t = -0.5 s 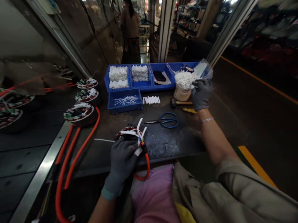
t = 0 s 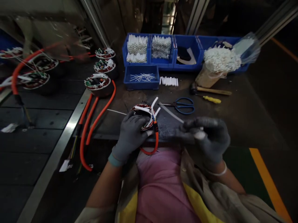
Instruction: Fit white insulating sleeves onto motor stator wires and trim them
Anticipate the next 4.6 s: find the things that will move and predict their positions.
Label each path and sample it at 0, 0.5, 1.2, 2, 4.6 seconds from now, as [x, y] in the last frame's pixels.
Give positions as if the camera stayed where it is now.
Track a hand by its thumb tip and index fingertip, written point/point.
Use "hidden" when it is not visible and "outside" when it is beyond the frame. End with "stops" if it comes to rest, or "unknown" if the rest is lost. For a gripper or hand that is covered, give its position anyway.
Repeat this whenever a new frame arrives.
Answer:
motor stator with orange cable and white sleeves: [144, 116] [143, 117] [143, 116] [143, 115] [149, 121]
white cable tie: [172, 115] [155, 135] [150, 123] [152, 121] [164, 104]
left hand: [152, 128]/[150, 122] [150, 129]/[149, 122] [145, 120]/[148, 116] [149, 126]/[149, 124] [143, 131]/[150, 122]
right hand: [195, 128]/[198, 125] [169, 147]/[162, 144] [152, 125]/[151, 123] [157, 123]/[155, 126] [151, 144]/[147, 140]

